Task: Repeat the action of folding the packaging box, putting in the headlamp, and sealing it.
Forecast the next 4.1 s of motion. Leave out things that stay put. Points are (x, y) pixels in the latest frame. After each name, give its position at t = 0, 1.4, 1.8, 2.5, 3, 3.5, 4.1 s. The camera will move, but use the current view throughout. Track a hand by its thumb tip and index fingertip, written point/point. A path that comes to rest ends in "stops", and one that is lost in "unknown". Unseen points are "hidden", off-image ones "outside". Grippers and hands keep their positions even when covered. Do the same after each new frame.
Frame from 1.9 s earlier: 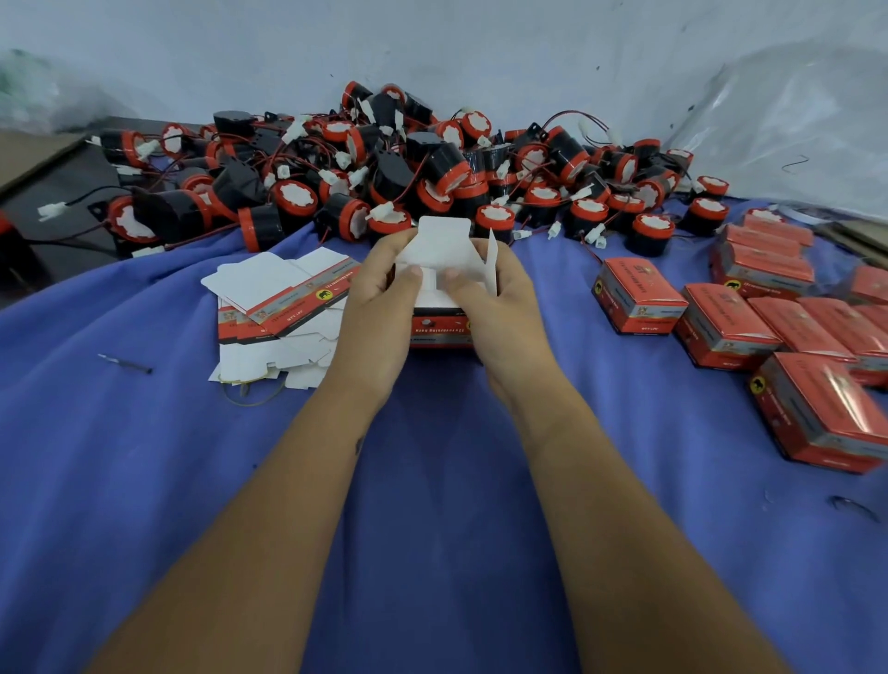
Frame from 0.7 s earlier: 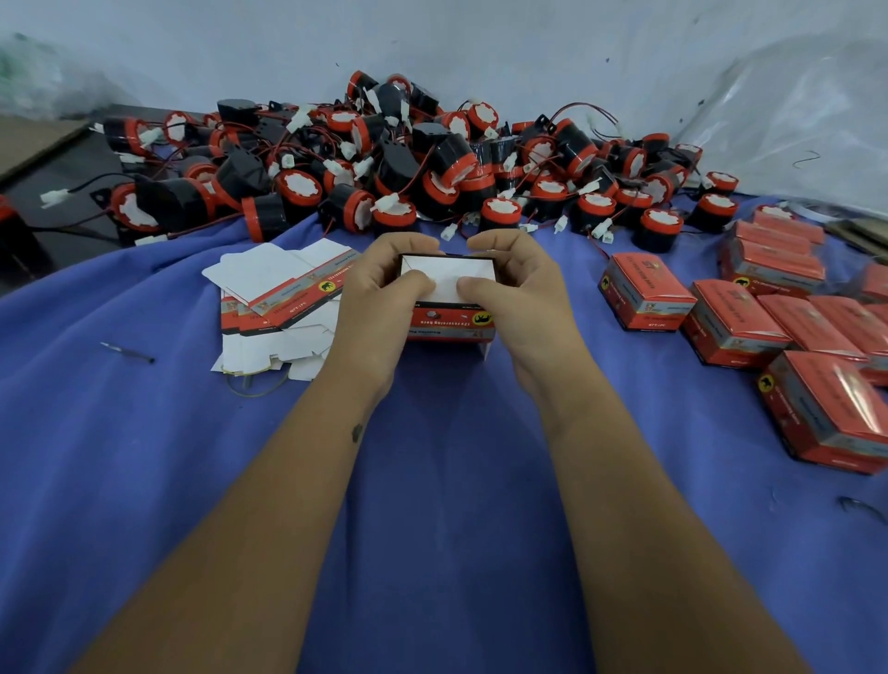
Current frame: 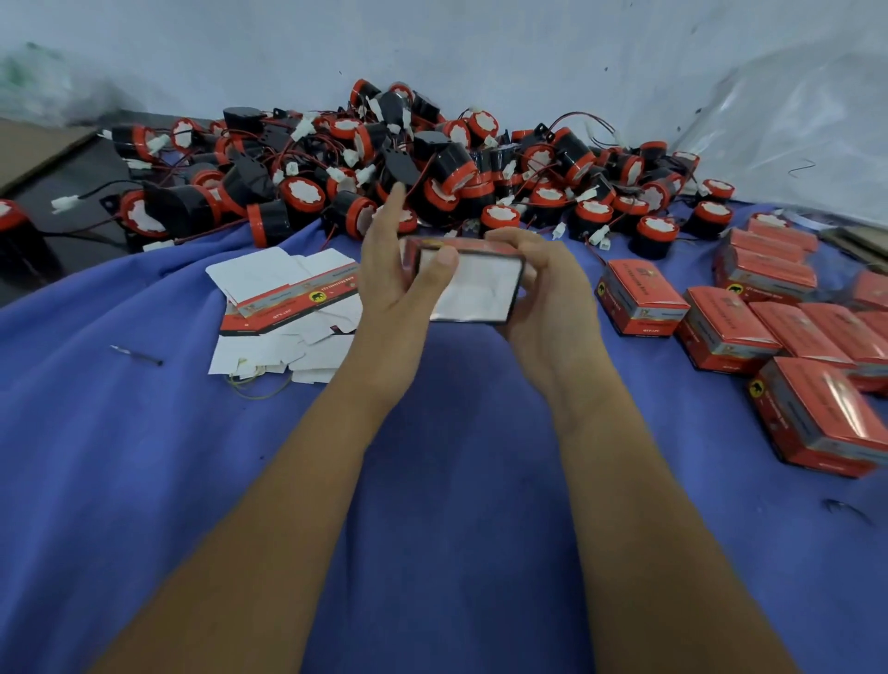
red and white packaging box: (466, 281) (380, 243) (383, 240) (471, 298) (432, 260) (382, 259) (417, 265)
black and red headlamp: (499, 218) (453, 242) (465, 264) (612, 228) (500, 242) (380, 268) (406, 268)
left hand: (455, 251)/(416, 188) (404, 257)/(342, 241) (407, 255)/(346, 241) (486, 301)/(475, 290) (462, 297)/(406, 245) (381, 297)/(369, 255) (407, 321)/(389, 237)
right hand: (502, 251)/(483, 242) (441, 261)/(454, 213) (450, 281)/(467, 242) (584, 225)/(661, 210) (471, 257)/(527, 198) (367, 292)/(387, 241) (381, 284)/(426, 257)

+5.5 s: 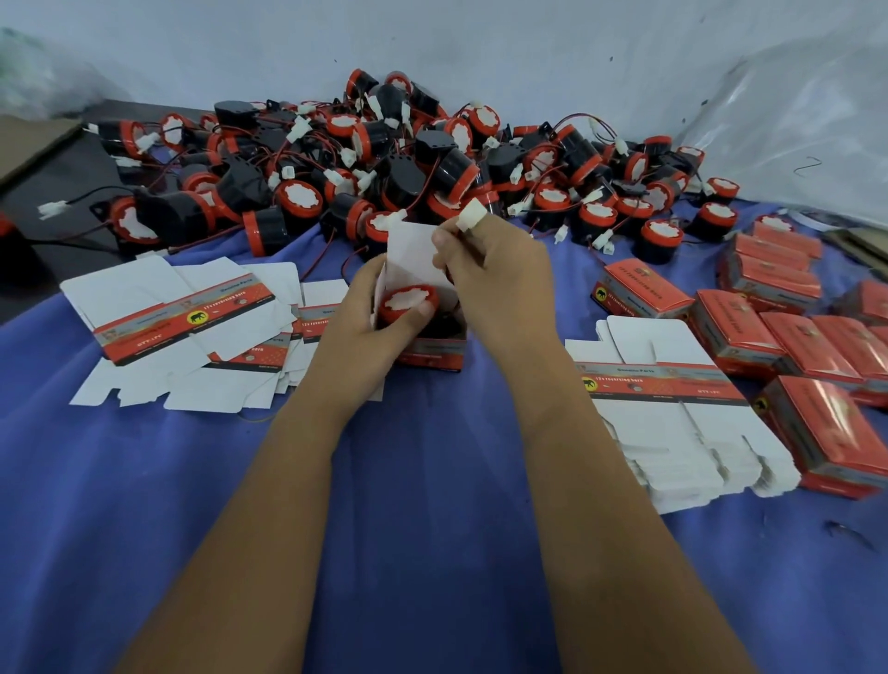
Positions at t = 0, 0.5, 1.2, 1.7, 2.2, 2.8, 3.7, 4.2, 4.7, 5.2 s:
red and white packaging box: (427, 322) (431, 314) (431, 311) (427, 314) (420, 326) (422, 317) (431, 315) (428, 263) (671, 261) (702, 262)
left hand: (425, 303)/(415, 255) (420, 306)/(411, 252) (420, 305)/(415, 250) (403, 293)/(416, 266) (379, 310)/(415, 292) (400, 296)/(409, 275) (411, 326)/(417, 307) (402, 274)/(397, 225) (579, 360)/(551, 317) (586, 369)/(570, 389)
right hand: (443, 232)/(436, 238) (471, 242)/(436, 262) (470, 305)/(461, 290) (446, 302)/(467, 269) (457, 310)/(443, 304) (441, 308)/(433, 282) (465, 321)/(439, 318) (426, 284)/(450, 246) (654, 298)/(716, 260) (657, 352)/(677, 356)

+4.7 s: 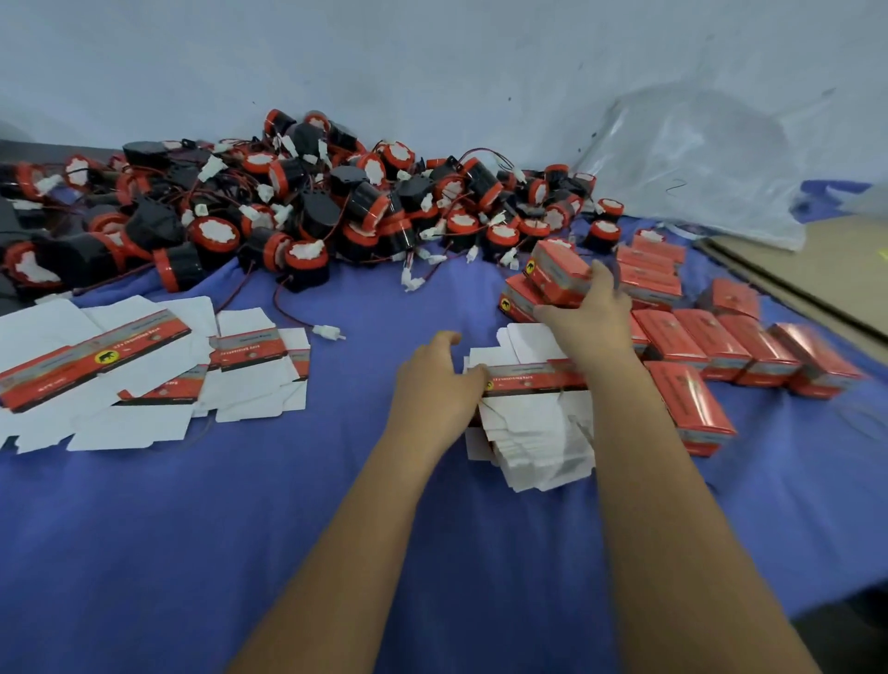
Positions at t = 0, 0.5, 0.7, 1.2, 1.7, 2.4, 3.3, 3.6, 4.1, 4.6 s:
red and white packaging box: (559, 272) (584, 272) stops
stack of flat box blanks: (538, 403) (536, 407) (522, 393) (254, 286) (194, 339) (184, 336) stops
red and white packaging box: hidden hidden hidden hidden (258, 280) (334, 301) (367, 302) (375, 322) stops
left hand: (480, 364)/(456, 329) (483, 371)/(466, 389) (463, 372)/(456, 394) (179, 250)/(174, 250) (142, 283)/(157, 267) (322, 289)/(306, 234) (370, 296)/(341, 242) (351, 300)/(355, 275) (341, 293)/(365, 275) (342, 305)/(353, 282)
right hand: (539, 305)/(588, 269) (546, 351)/(567, 353) (526, 342)/(531, 356) (287, 249)/(285, 257) (286, 284)/(308, 277) (341, 355)/(339, 315) (422, 273)/(427, 251) (386, 300)/(395, 279) (385, 324)/(382, 290) (391, 320)/(382, 289)

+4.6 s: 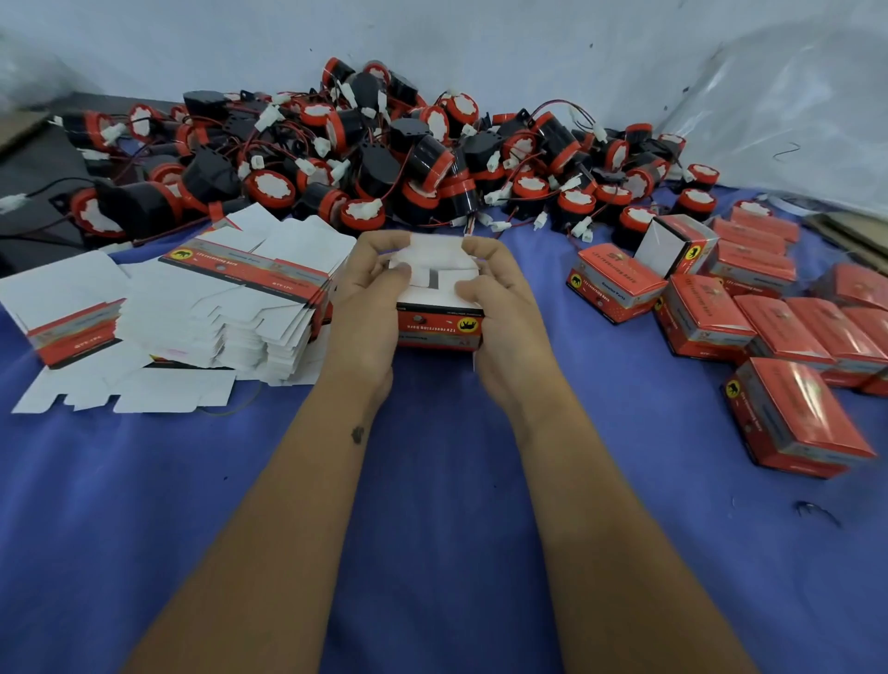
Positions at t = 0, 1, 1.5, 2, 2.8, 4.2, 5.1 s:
red and white packaging box: (438, 296) (446, 272) (268, 233) (286, 218) (384, 253) (408, 283) (403, 291)
black and red headlamp: (364, 218) (364, 218) (364, 218) (391, 266) (477, 301) (395, 287) (386, 294)
left hand: (402, 269)/(418, 243) (447, 273)/(431, 253) (301, 233)/(233, 240) (309, 227)/(253, 230) (407, 273)/(351, 252) (387, 268)/(392, 269) (401, 281)/(388, 263)
right hand: (455, 290)/(450, 252) (476, 274)/(470, 242) (375, 227)/(359, 168) (369, 283)/(384, 234) (473, 286)/(459, 255) (428, 287)/(437, 329) (415, 263)/(409, 263)

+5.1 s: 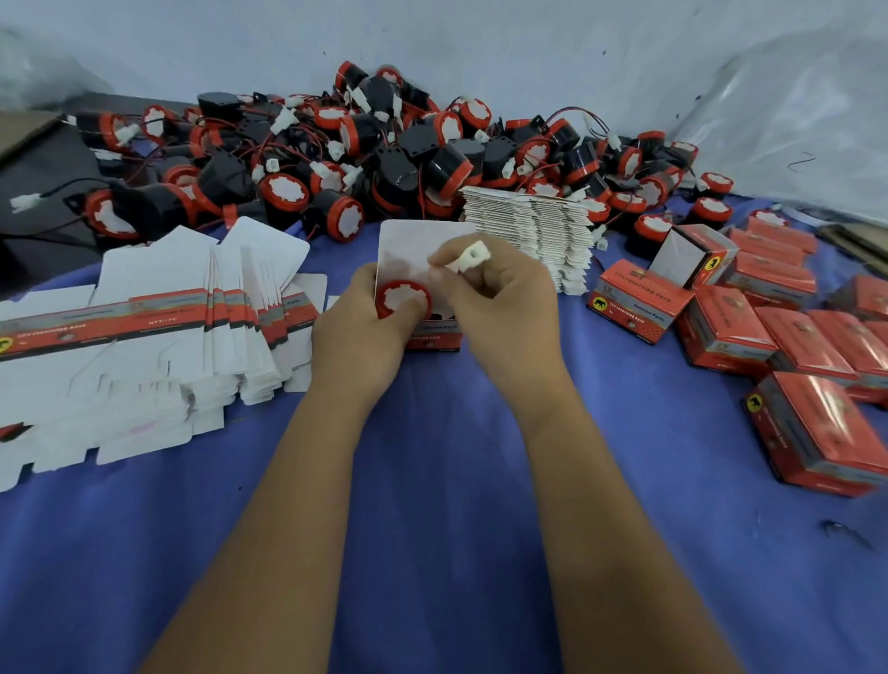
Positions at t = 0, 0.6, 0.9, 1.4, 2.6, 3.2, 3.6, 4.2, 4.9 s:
stack of flat box blanks: (146, 333) (146, 333) (146, 333) (146, 333) (146, 333) (146, 333) (146, 333) (128, 349) (158, 351)
red and white packaging box: (420, 299) (431, 305) (427, 305) (431, 310) (428, 318) (437, 313) (635, 328) (641, 339) (641, 339)
left hand: (419, 289)/(405, 270) (421, 294)/(411, 281) (425, 292)/(409, 281) (412, 298)/(415, 265) (414, 325)/(419, 289) (418, 322)/(423, 306) (546, 360)/(571, 333) (246, 266)/(290, 239) (255, 246)/(260, 215)
right hand: (436, 271)/(431, 272) (455, 298)/(455, 266) (461, 310)/(438, 280) (458, 300)/(481, 238) (449, 318)/(452, 309) (445, 345)/(446, 315) (625, 345)/(665, 327) (253, 341)/(240, 310) (370, 321)/(361, 315)

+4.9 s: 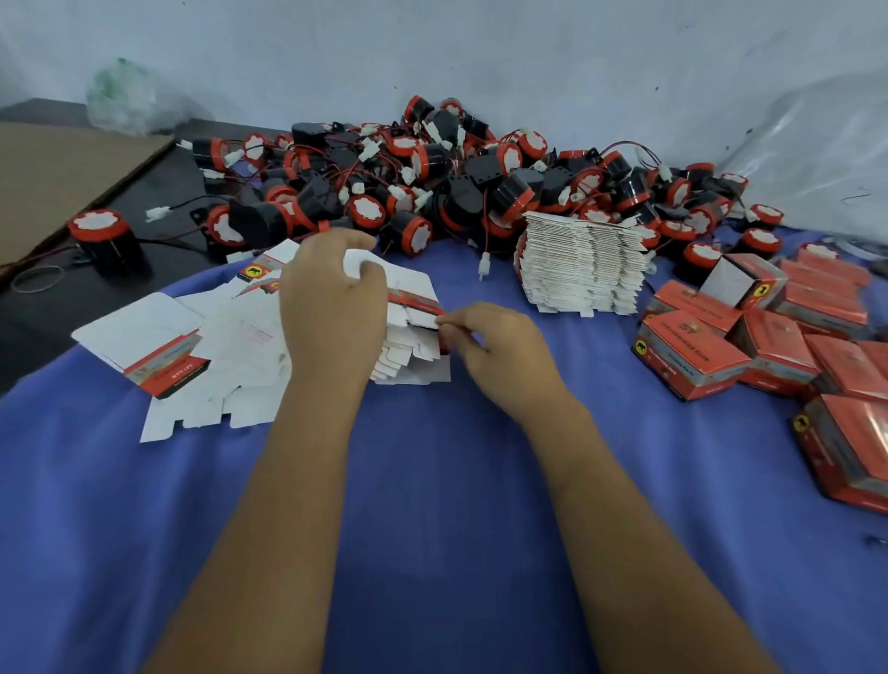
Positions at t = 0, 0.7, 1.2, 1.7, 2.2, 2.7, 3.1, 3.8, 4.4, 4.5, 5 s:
red and white packaging box: hidden (433, 246) (521, 272) (495, 277) (494, 283) (527, 307) (521, 324) (522, 333) (520, 326) (533, 334) (608, 314)
flat red and white box blank: (400, 299) (433, 278) (413, 311) (444, 295) (444, 295) (444, 295) (444, 295) (444, 295) (444, 295) (444, 295) (452, 268)
left hand: (364, 259)/(368, 234) (405, 252)/(399, 298) (403, 267)/(381, 301) (482, 269)/(504, 203) (496, 294)/(483, 228) (536, 301)/(511, 241) (505, 304)/(509, 274) (491, 310)/(516, 280) (511, 295)/(507, 277) (539, 302)/(536, 279) (469, 289)/(483, 282)
right hand: (445, 326)/(436, 321) (439, 340)/(452, 286) (539, 305)/(546, 298) (497, 314)/(509, 276) (559, 303)/(551, 315) (609, 268)/(583, 250) (535, 319)/(530, 290) (536, 327)/(535, 289) (572, 288)/(536, 299) (580, 287)/(525, 313) (636, 309)/(631, 274)

